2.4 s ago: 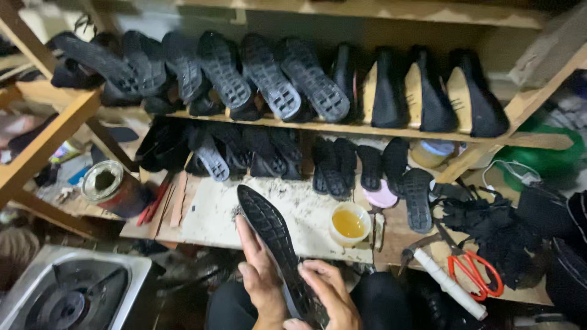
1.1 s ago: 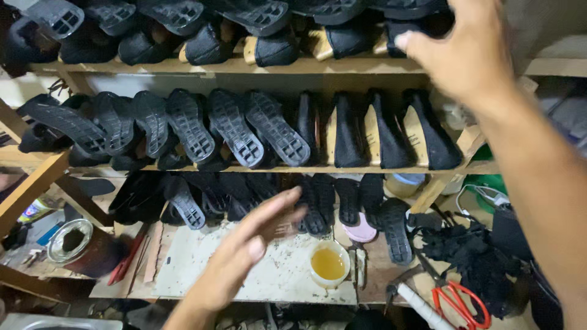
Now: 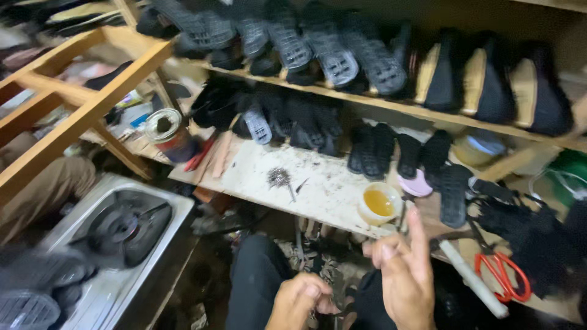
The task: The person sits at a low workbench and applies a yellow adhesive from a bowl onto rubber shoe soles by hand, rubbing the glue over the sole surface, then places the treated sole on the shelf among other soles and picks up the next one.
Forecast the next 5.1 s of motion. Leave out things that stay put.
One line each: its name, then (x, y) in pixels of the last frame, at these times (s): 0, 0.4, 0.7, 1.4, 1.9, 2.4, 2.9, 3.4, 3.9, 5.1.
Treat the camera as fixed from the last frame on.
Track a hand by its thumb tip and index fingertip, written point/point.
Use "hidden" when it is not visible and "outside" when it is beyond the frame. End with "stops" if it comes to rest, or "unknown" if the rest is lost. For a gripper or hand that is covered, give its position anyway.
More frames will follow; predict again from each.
black rubber sole: (255, 119) (255, 119) (255, 119) (255, 119) (254, 119) (250, 157) (272, 220) (307, 246) (325, 252) (325, 233)
left hand: (313, 289)/(325, 292) (297, 295)/(297, 303) (305, 289)/(303, 298) (268, 202)/(267, 219) (259, 120)/(259, 125) (261, 176)/(258, 159) (273, 232)/(277, 222) (303, 247)/(309, 233) (322, 249)/(332, 231) (325, 245)/(333, 228)
right hand: (387, 251)/(405, 212) (335, 284)/(337, 254) (332, 279)/(342, 243) (321, 266)/(329, 237) (333, 268)/(341, 240) (338, 273)/(346, 247) (365, 225)/(377, 207) (373, 236)/(374, 232) (356, 253)/(341, 235) (357, 259)/(339, 246)

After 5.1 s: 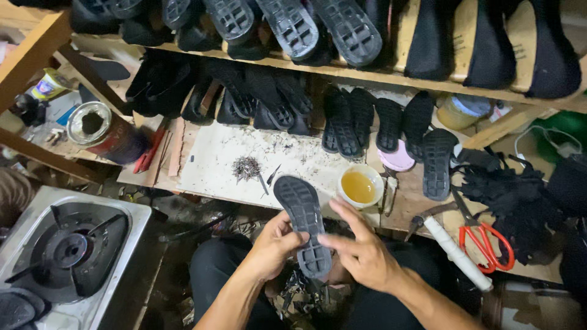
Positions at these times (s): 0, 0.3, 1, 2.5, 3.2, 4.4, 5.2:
black rubber sole: (304, 225) (299, 219) (311, 261) (313, 256) (300, 239) (298, 205) (223, 151)
left hand: (306, 237)/(312, 216) (302, 222)/(303, 207) (284, 260)/(313, 256) (309, 257)/(320, 224) (302, 249)/(306, 219) (307, 229)/(304, 195) (214, 161)/(209, 119)
right hand: (340, 248)/(319, 238) (335, 265)/(317, 261) (350, 235)/(340, 196) (349, 227)/(331, 209) (352, 213)/(354, 208) (336, 239)/(319, 230) (355, 280)/(345, 267)

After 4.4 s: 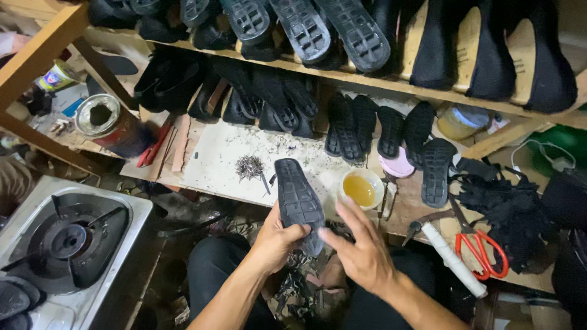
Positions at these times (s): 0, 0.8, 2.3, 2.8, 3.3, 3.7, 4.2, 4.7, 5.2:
black rubber sole: (299, 205) (229, 148) (204, 92) (205, 96) (206, 102) stops
black rubber sole: (243, 93) (243, 93) (243, 93) (239, 87) (280, 225) (293, 254) (304, 247) (302, 250) (301, 251)
left hand: (307, 229)/(305, 197) (219, 158)/(218, 116) (242, 92)/(224, 84) (224, 89)/(198, 68) (278, 219)/(283, 218) (296, 249)/(306, 236) (307, 241)/(316, 229) (296, 226)/(307, 235) (303, 266)/(308, 241)
right hand: (335, 241)/(320, 231) (351, 284)/(341, 271) unknown

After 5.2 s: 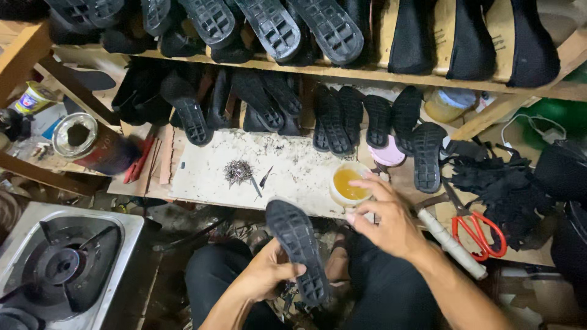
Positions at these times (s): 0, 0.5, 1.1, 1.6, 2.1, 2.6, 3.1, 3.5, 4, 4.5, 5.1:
black rubber sole: (298, 252) (299, 233) (290, 210) (324, 260) (304, 251) (314, 260) (305, 243) (300, 251) (295, 238) (288, 226) (294, 208)
left hand: (302, 265)/(305, 240) (303, 246)/(309, 218) (312, 238)/(303, 209) (314, 269)/(324, 240) (300, 251)/(307, 231) (307, 258)/(318, 226) (298, 241)/(303, 225) (301, 264)/(302, 226) (297, 256)/(298, 218) (299, 248)/(293, 210) (298, 241)/(299, 208)
right hand: (350, 223)/(354, 217) (342, 254)/(325, 255) (334, 249)/(338, 216) (343, 231)/(335, 193) (347, 206)/(354, 193) (343, 232)/(328, 220) (346, 234)/(332, 234) (344, 221)/(343, 215) (346, 263)/(326, 264) (335, 253)/(317, 250) (340, 257)/(323, 250)

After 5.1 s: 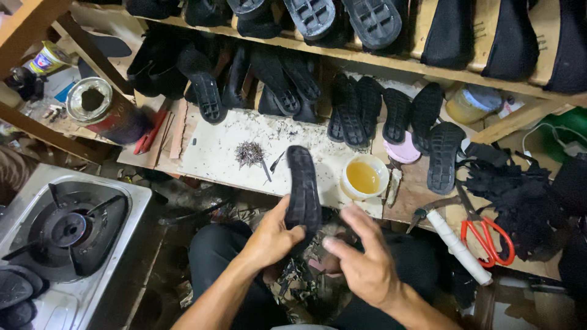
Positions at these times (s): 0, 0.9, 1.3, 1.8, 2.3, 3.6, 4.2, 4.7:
black rubber sole: (303, 195) (235, 93) (223, 81) (225, 78) (225, 68) stops
black rubber sole: (275, 83) (275, 83) (275, 83) (275, 83) (275, 83) (274, 91) (281, 225) (307, 257)
left hand: (304, 228)/(307, 196) (219, 90)/(214, 48) (216, 76)/(195, 47) (198, 26)/(191, 23) (282, 93)/(258, 73) (261, 98)/(247, 82) (282, 230)/(287, 222) (306, 241)/(319, 237)
right hand: (344, 248)/(328, 239) (348, 277)/(341, 260) (326, 269)/(323, 250) (323, 266)/(319, 246) (313, 261)/(309, 243) (349, 263)/(346, 245) (356, 198)/(365, 185) (345, 232)/(331, 214)

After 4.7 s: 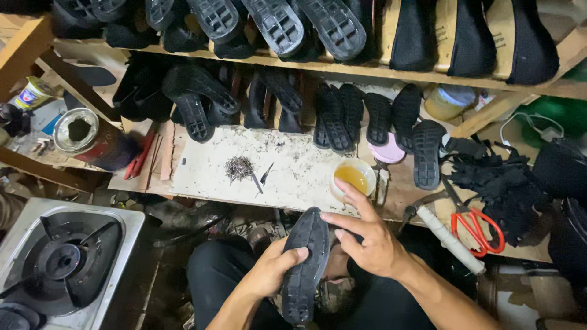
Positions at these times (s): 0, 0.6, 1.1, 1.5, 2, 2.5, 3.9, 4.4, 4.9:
black rubber sole: (304, 265) (296, 243) (298, 244) (292, 241) (301, 233) (293, 215) (306, 252) (314, 259) (314, 256)
left hand: (302, 250)/(316, 245) (288, 219)/(300, 215) (300, 247)/(306, 239) (294, 257)/(303, 236) (300, 245)/(311, 222) (295, 217)/(297, 202) (305, 249)/(311, 222) (313, 264)/(324, 227) (314, 255)/(319, 223)
right hand: (340, 237)/(323, 221) (327, 261)/(317, 251) (334, 210)/(337, 184) (349, 211)/(353, 204) (337, 242)/(323, 241) (331, 260)/(316, 257) (343, 226)/(342, 215) (354, 219)/(339, 203) (344, 239)/(325, 230)

